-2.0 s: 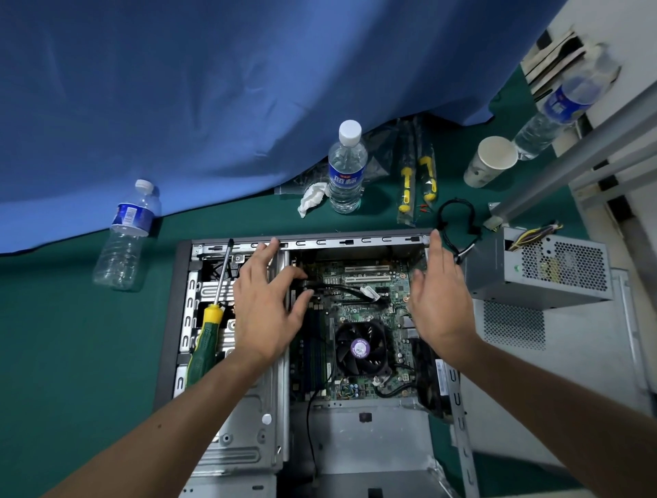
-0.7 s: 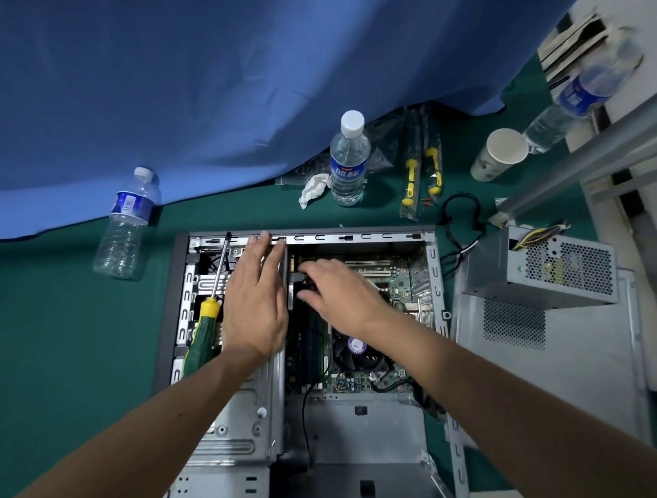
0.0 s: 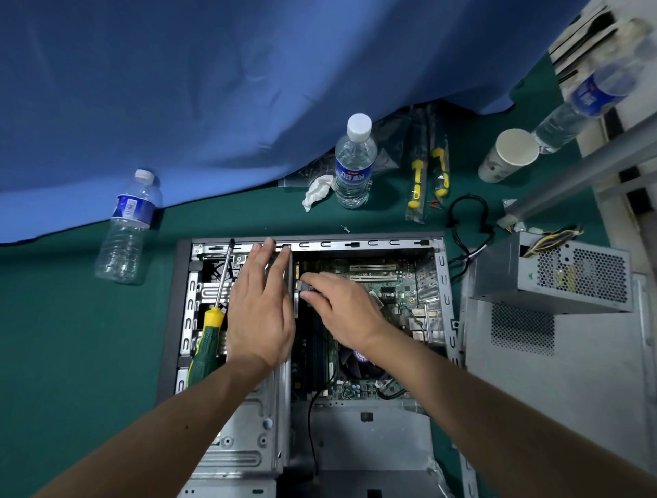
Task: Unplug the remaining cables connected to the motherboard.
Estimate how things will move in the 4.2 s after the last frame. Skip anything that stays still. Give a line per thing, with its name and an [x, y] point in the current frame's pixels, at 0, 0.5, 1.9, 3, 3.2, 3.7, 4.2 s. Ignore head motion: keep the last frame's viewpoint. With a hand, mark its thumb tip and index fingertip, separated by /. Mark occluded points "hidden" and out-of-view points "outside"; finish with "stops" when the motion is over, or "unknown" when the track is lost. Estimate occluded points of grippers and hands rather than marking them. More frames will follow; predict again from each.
black SATA cable with white tag: [306, 287] [352, 291] [339, 303] [329, 313] [326, 316] [329, 328] [324, 328]
right hand: [303, 290]/[298, 279] [342, 332]/[347, 326] [370, 313]/[358, 298] [330, 291]/[321, 281] [324, 288]/[318, 278] [325, 290]/[318, 278] [335, 288]/[323, 287]

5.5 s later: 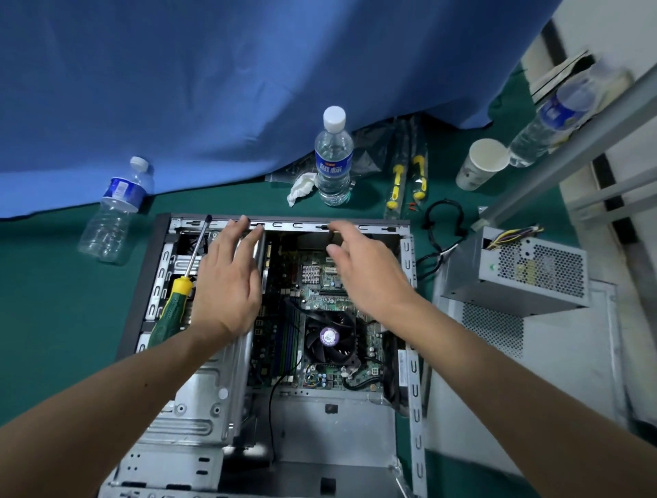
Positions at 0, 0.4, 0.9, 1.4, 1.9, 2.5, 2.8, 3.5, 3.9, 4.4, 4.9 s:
black SATA cable with white tag: [311, 312] [384, 222] [436, 202] [439, 257] stops
black sleeved fan cable: [362, 385] [362, 385] [362, 385] [362, 385] [362, 385] hidden hidden hidden hidden [345, 390] [345, 395]
left hand: [255, 263]/[256, 229] [253, 264]/[256, 229] [252, 266]/[255, 230] [252, 267]/[255, 229] [259, 271]/[263, 238] [360, 365]/[368, 358] [355, 364]/[359, 364] [357, 365]/[363, 366] [356, 365]/[362, 370] [300, 376]/[297, 380] [300, 380]/[303, 376]
right hand: [329, 242]/[327, 219] [453, 181]/[461, 149] [483, 184]/[496, 164] [374, 228]/[392, 208] [382, 230]/[395, 217] stops

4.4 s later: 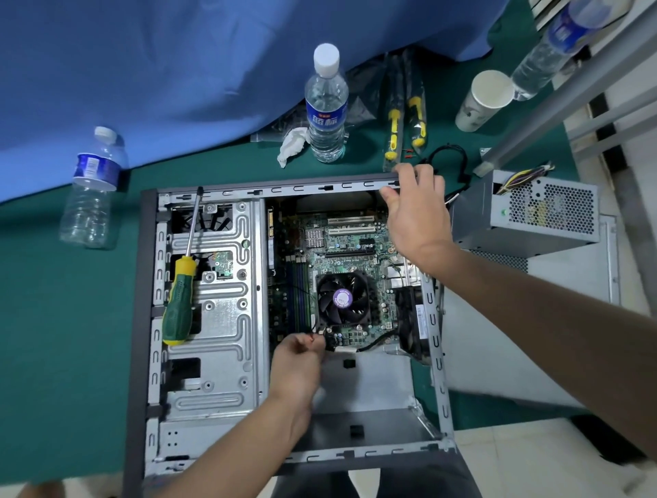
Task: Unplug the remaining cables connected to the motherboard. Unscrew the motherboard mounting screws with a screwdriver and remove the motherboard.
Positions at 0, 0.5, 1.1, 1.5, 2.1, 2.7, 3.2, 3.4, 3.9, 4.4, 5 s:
green and yellow screwdriver: [186, 266] [186, 266] [186, 266] [182, 261] [356, 285] [499, 300] [474, 310] [469, 314] stops
left hand: [319, 339]/[317, 344] [318, 342]/[321, 339] [271, 290]/[277, 272] [182, 293]/[183, 251] [384, 277]/[353, 269] [388, 344]/[379, 321] [395, 333]/[375, 324] [391, 331]/[369, 322] [376, 331]/[374, 323] [388, 332]/[372, 326] [390, 332]/[375, 326]
right hand: [388, 185]/[396, 169] [387, 186]/[397, 170] [387, 184]/[397, 168] [387, 184]/[399, 168] [395, 308]/[394, 288] [527, 319]/[514, 312] [497, 294]/[491, 309] [494, 293]/[491, 313] stops

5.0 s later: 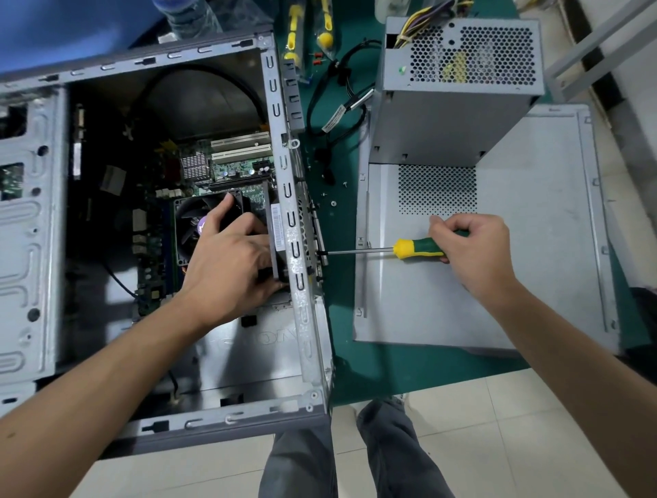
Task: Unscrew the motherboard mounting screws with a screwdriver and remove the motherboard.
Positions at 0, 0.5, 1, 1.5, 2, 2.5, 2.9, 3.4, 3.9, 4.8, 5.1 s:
green and yellow screwdriver: [404, 249] [404, 251] [404, 249] [403, 243] [406, 240] [404, 233] [402, 231] [402, 235] [404, 234] [409, 237] [408, 232]
left hand: [287, 269]/[276, 267] [286, 266]/[272, 271] [285, 266]/[270, 272] [283, 271]/[271, 268] [278, 271]/[262, 265] [289, 271]/[275, 252] [292, 272]/[279, 254] [276, 269]/[268, 255] [282, 272]/[273, 261] stops
right hand: [431, 218]/[433, 245] [430, 219]/[432, 243] [431, 217]/[434, 244] [428, 211]/[431, 217] [434, 228]/[439, 224] [441, 224]/[445, 204] [438, 216]/[445, 205] [432, 201]/[436, 221] [438, 214]/[442, 212] [442, 217]/[445, 208] [441, 221]/[447, 201]

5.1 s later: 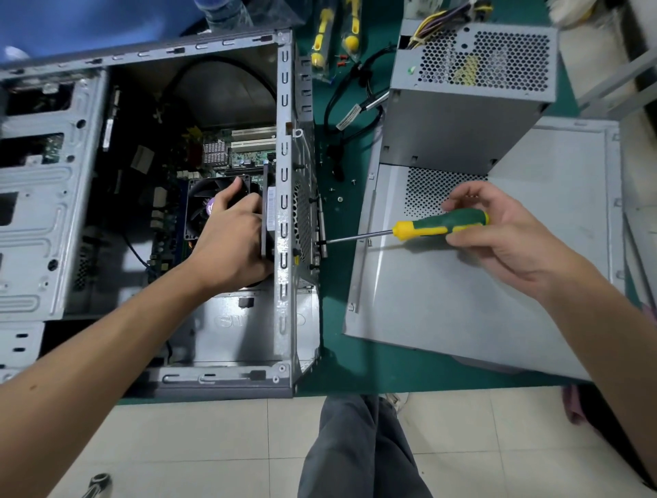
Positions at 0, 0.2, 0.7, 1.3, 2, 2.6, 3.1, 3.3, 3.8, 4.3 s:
green and yellow screwdriver: [403, 230] [404, 234] [404, 228] [406, 232] [407, 233] [407, 230] [407, 233] [407, 240] [422, 243] [418, 244]
right hand: [441, 224]/[448, 204] [447, 203]/[443, 216] [448, 225]/[451, 197] [444, 203]/[441, 215] [449, 204]/[449, 215] [447, 227]/[452, 205] [442, 227]/[446, 210] [441, 216]/[434, 235] [460, 249]/[445, 232] [455, 244]/[444, 236]

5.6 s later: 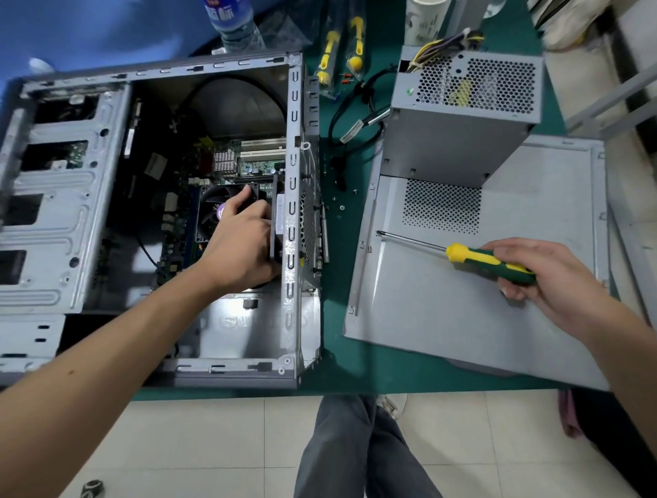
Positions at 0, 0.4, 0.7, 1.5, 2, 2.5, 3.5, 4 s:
green and yellow screwdriver: [457, 253] [437, 238] [428, 212] [408, 156] [375, 139] [410, 174] [399, 253] [405, 279]
small black screw: [379, 233] [352, 212] [334, 178] hidden hidden hidden hidden hidden
left hand: [286, 255]/[278, 249] [288, 270]/[291, 247] [259, 167]/[262, 159] [312, 163]/[321, 149] [341, 185]/[347, 177] [298, 152]/[304, 154] [295, 279]/[284, 267] [298, 261]/[282, 246]
right hand: [495, 249]/[479, 251] [475, 238]/[458, 238] [474, 214]/[449, 212] [397, 210]/[380, 191] [339, 184]/[332, 178] [372, 210]/[378, 206] [414, 274]/[412, 251] [422, 282]/[414, 273]

